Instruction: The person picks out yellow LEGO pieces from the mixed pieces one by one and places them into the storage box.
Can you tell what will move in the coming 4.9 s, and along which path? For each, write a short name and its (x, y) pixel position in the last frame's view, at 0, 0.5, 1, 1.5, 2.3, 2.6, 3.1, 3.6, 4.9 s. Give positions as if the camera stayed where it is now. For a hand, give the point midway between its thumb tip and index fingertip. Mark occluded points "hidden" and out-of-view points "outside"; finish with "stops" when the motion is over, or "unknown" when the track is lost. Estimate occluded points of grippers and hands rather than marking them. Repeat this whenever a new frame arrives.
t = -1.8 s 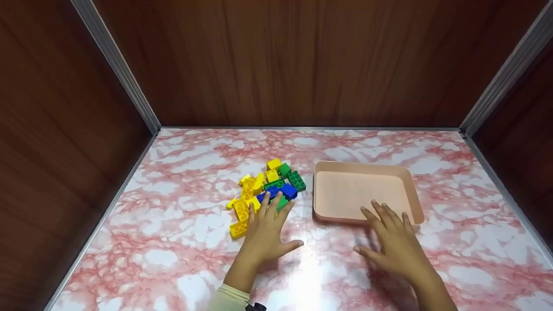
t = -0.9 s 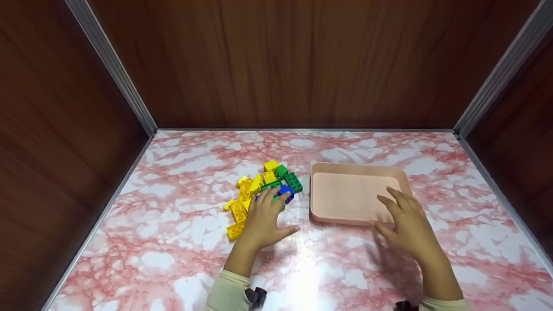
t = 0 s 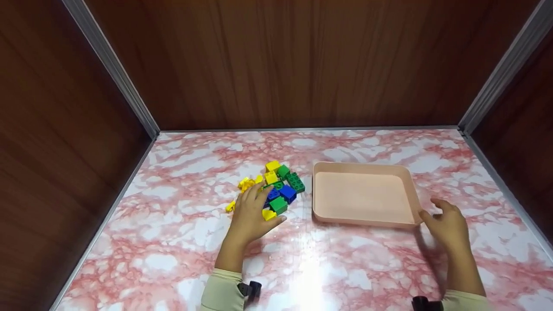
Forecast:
long yellow LEGO brick: hidden hidden hidden (243, 222) (246, 228) (247, 227) (257, 221) (278, 215) (338, 204)
left hand: (283, 198) (276, 196) (267, 199) (254, 220) (249, 225) (252, 224) (262, 218) (284, 213) (342, 203)

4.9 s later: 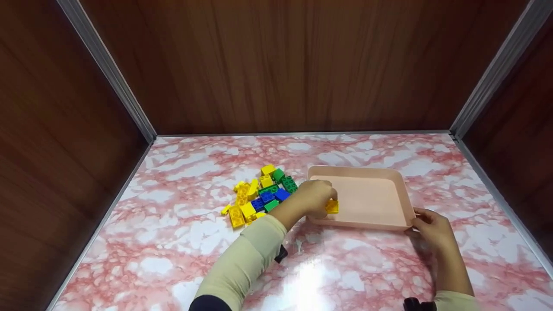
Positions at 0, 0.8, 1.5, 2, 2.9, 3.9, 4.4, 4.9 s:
left hand: (335, 206) (342, 204) (336, 201) (333, 201) (287, 217) (246, 223) (246, 214) (246, 216)

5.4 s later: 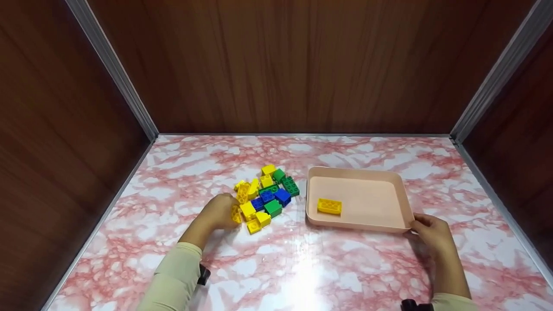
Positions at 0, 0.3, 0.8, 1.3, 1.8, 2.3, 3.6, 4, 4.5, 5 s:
long yellow LEGO brick: (237, 214) (235, 213) (248, 208) (266, 204) (288, 202) (311, 198) (340, 190) (337, 195) (333, 194) (329, 192)
left hand: (243, 215) (243, 212) (257, 208) (275, 204) (298, 201) (321, 197) (342, 188) (339, 192) (345, 189) (341, 195)

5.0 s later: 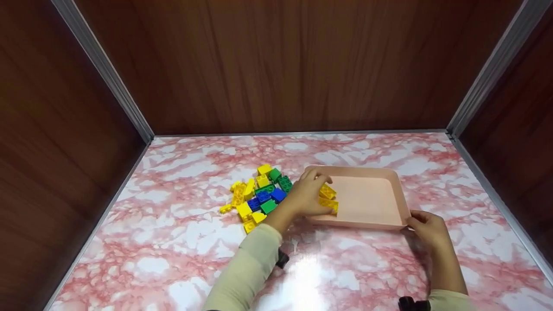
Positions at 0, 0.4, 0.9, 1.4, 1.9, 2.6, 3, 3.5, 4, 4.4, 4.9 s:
square yellow LEGO brick: (244, 211) (244, 211) (244, 211) (244, 211) (244, 210) (248, 210) (246, 211) (247, 207) (261, 197) (277, 194) (295, 192)
left hand: (337, 194) (313, 207) (282, 212) (259, 212) (256, 209) (255, 208) (253, 209) (255, 207) (268, 195) (283, 193) (302, 191)

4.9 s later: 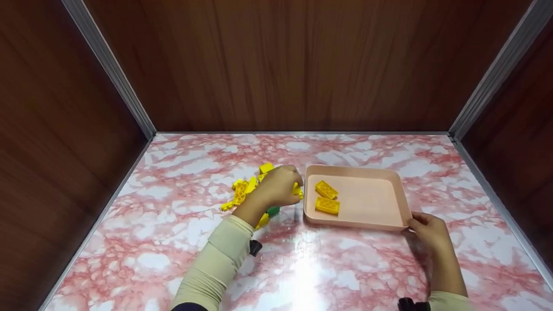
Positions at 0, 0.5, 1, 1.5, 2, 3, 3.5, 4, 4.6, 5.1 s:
square yellow LEGO brick: (297, 191) (316, 187) (338, 198) (355, 208) (356, 214) (351, 210) stops
left hand: (304, 190) (322, 187) (341, 196) (358, 205) (359, 210) (345, 204) (327, 205) (302, 206) (273, 213) (263, 220)

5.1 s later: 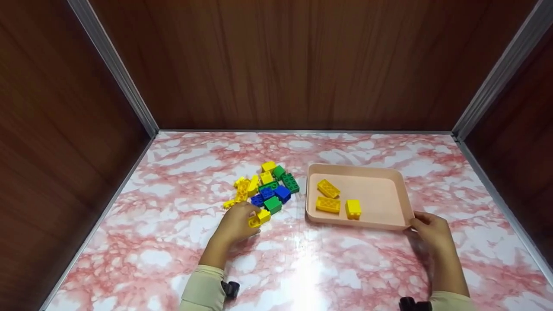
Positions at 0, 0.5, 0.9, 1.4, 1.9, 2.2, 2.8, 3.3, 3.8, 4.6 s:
small yellow LEGO piece: (254, 222) (254, 222) (251, 220) (262, 217) (289, 208) (303, 204) (326, 197) (340, 192) (347, 195) (346, 198)
left hand: (265, 218) (262, 217) (259, 217) (272, 217) (297, 207) (312, 202) (333, 198) (347, 193) (354, 194) (351, 196)

